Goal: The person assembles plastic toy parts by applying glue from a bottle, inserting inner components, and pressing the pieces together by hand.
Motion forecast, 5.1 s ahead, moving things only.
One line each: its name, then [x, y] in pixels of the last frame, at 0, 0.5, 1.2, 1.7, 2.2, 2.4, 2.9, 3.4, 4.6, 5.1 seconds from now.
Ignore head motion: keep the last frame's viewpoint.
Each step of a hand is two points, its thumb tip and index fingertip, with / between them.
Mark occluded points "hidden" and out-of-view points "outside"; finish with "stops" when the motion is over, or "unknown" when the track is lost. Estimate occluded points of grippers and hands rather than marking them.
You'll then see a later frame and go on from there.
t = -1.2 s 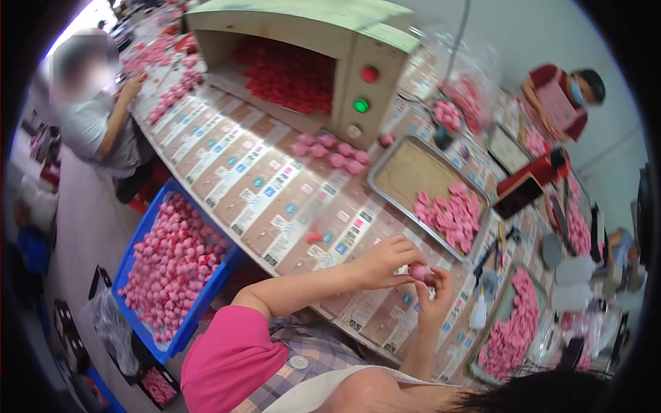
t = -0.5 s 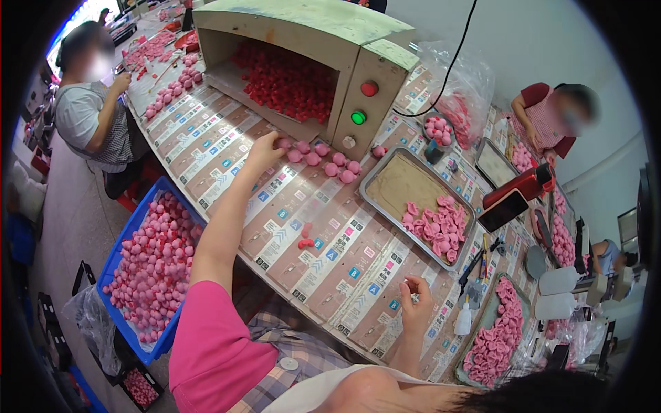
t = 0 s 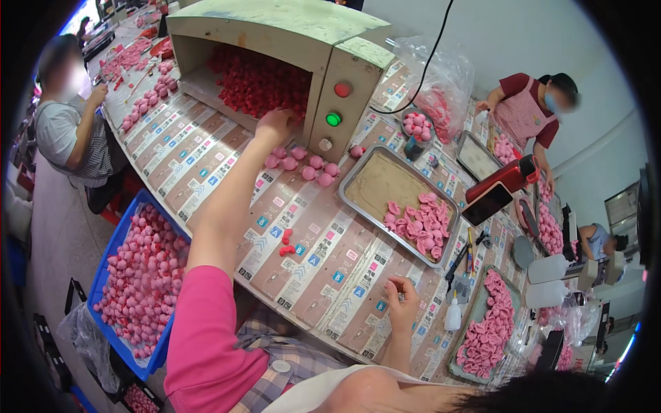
small red plastic insert: hidden hidden [398, 288] [405, 283] [395, 284] [388, 286] [386, 278] [383, 282] [379, 266] hidden
pink plastic half shell: hidden hidden hidden [392, 198] [373, 277] [373, 278] [375, 277] [377, 281] [377, 256] [385, 284]
left hand: [290, 122]/[295, 116] [280, 130]/[282, 123] [387, 283]/[390, 280] [392, 207]/[388, 199] [375, 282]/[378, 276] [374, 283]/[377, 277] [375, 284]/[379, 275] [372, 287]/[378, 277] [376, 269]/[384, 246] [378, 296]/[395, 275]
right hand: [389, 285]/[391, 280] [388, 285]/[391, 282] [400, 288]/[399, 278] [405, 284]/[407, 278] [397, 287]/[399, 280] [395, 286]/[398, 281] [388, 286]/[392, 281] [381, 286]/[383, 272] [446, 314]/[454, 318] [442, 317]/[460, 306]

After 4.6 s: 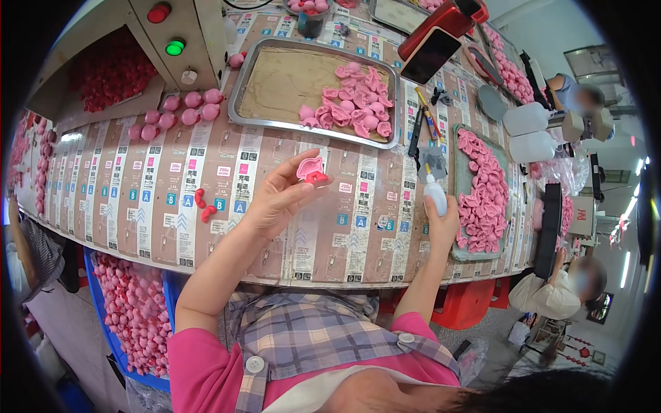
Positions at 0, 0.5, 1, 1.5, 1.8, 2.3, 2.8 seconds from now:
pink plastic half shell: [309, 168] [333, 198] stops
white glue bottle: [435, 196] [421, 216] [394, 230] [386, 228] [387, 228] [403, 230] [396, 222]
left hand: [313, 186]/[314, 150] [329, 219]/[341, 182] [331, 217]/[344, 187] [333, 220]/[345, 187] unknown
right hand: [428, 197]/[439, 199] [419, 227]/[440, 198] [366, 247]/[404, 215] [354, 241]/[391, 212] [354, 242]/[390, 213] [375, 246]/[409, 216] [369, 231]/[406, 206]

